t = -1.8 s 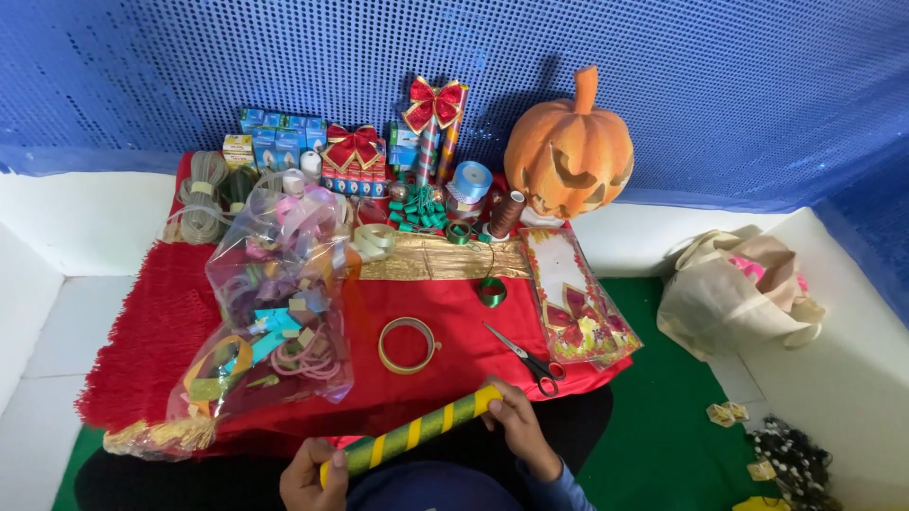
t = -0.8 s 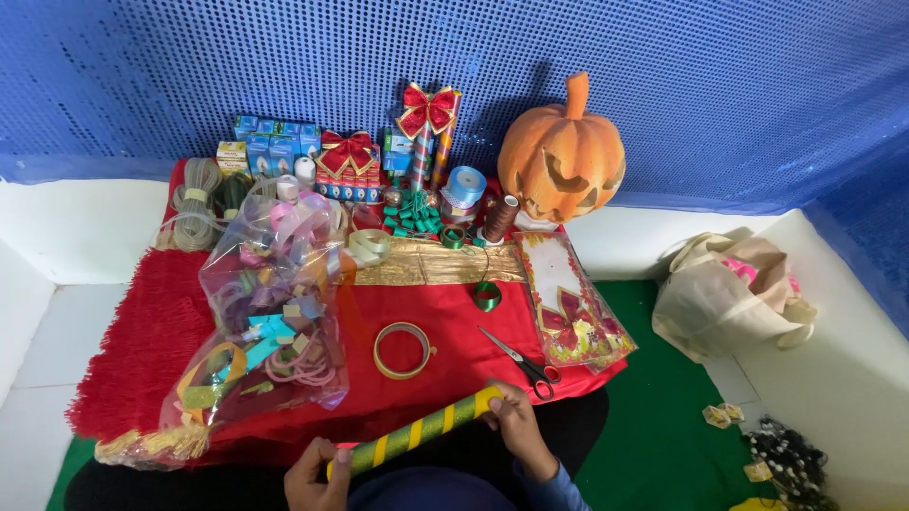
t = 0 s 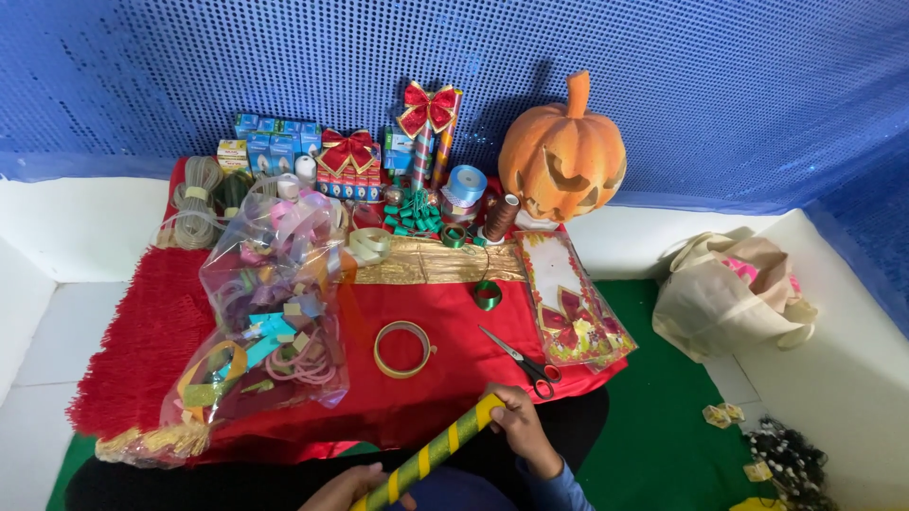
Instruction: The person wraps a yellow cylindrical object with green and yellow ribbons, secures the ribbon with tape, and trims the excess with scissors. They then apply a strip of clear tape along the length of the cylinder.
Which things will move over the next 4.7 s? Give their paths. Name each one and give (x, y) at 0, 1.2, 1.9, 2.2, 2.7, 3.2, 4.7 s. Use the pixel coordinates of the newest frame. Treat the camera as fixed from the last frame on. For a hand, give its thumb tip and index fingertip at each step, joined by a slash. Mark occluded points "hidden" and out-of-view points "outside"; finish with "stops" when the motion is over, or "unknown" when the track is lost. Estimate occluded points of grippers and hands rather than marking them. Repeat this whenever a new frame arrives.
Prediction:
yellow cylinder with green spiral ribbon: (426, 458) (431, 458) (430, 460) (423, 457) (373, 434) (346, 424) (405, 365)
roll of tape: (402, 349) (402, 349) (402, 349) (402, 349) (402, 349) (402, 349) (541, 254)
left hand: (383, 462)/(415, 495) (378, 480)/(393, 478) (379, 483)/(397, 479) (378, 487)/(389, 494) (330, 457)/(347, 486) (307, 457)/(321, 481) (366, 390)/(379, 412)
right hand: (493, 407)/(481, 412) (494, 417)/(482, 421) (487, 418)/(480, 414) (501, 407)/(475, 410) (439, 385)/(438, 369) (408, 378)/(406, 369) (540, 285)/(543, 263)

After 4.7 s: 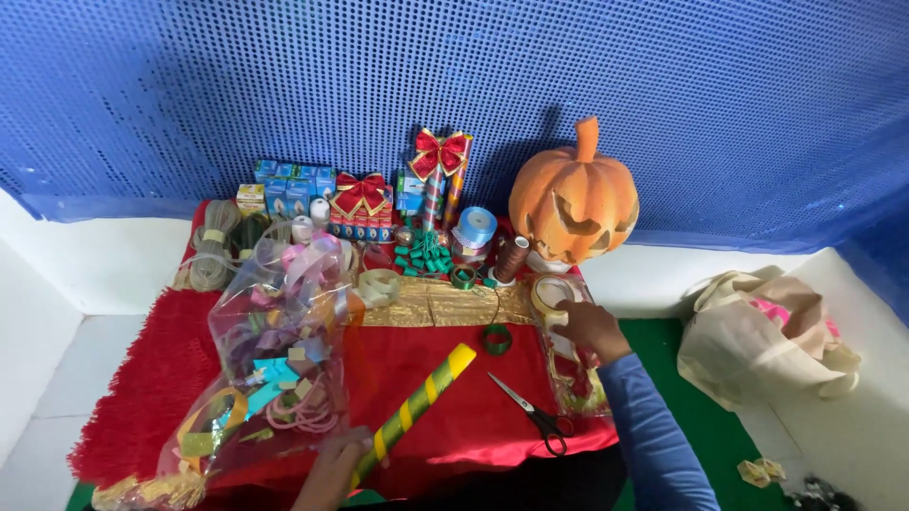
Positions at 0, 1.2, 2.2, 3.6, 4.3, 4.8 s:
yellow cylinder with green spiral ribbon: (411, 412) (452, 313) (438, 302) (436, 305) (427, 303) (435, 308)
translucent white ribbon strip: hidden hidden hidden (392, 175) (644, 275) (602, 333)
left hand: (369, 438)/(382, 461) (424, 344)/(427, 351) (435, 341)/(424, 337) (430, 347)/(418, 345) (421, 340)/(415, 344) (425, 348)/(412, 351)
right hand: (553, 327)/(556, 305) (480, 288)/(479, 273) (441, 210)/(449, 184) (430, 106)/(430, 101) (743, 261)/(753, 254) unknown

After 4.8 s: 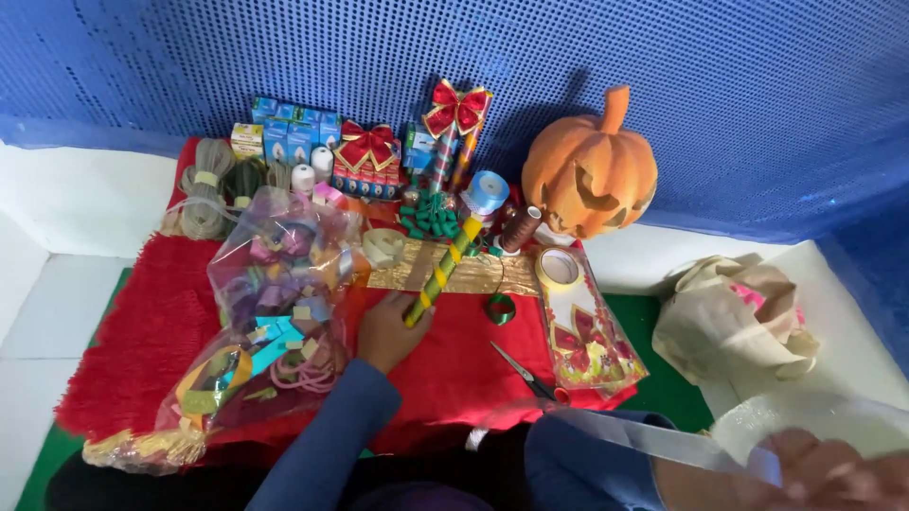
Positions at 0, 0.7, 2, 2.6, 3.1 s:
yellow cylinder with green spiral ribbon: (443, 271) (487, 319) (440, 368) (413, 413) (410, 416)
translucent white ribbon strip: (624, 307) (567, 361) (509, 358) (481, 393) (470, 403)
left hand: (431, 310)/(417, 313) (454, 347)/(443, 329) (435, 396)/(446, 410) (406, 436)/(425, 452) (401, 439)/(407, 429)

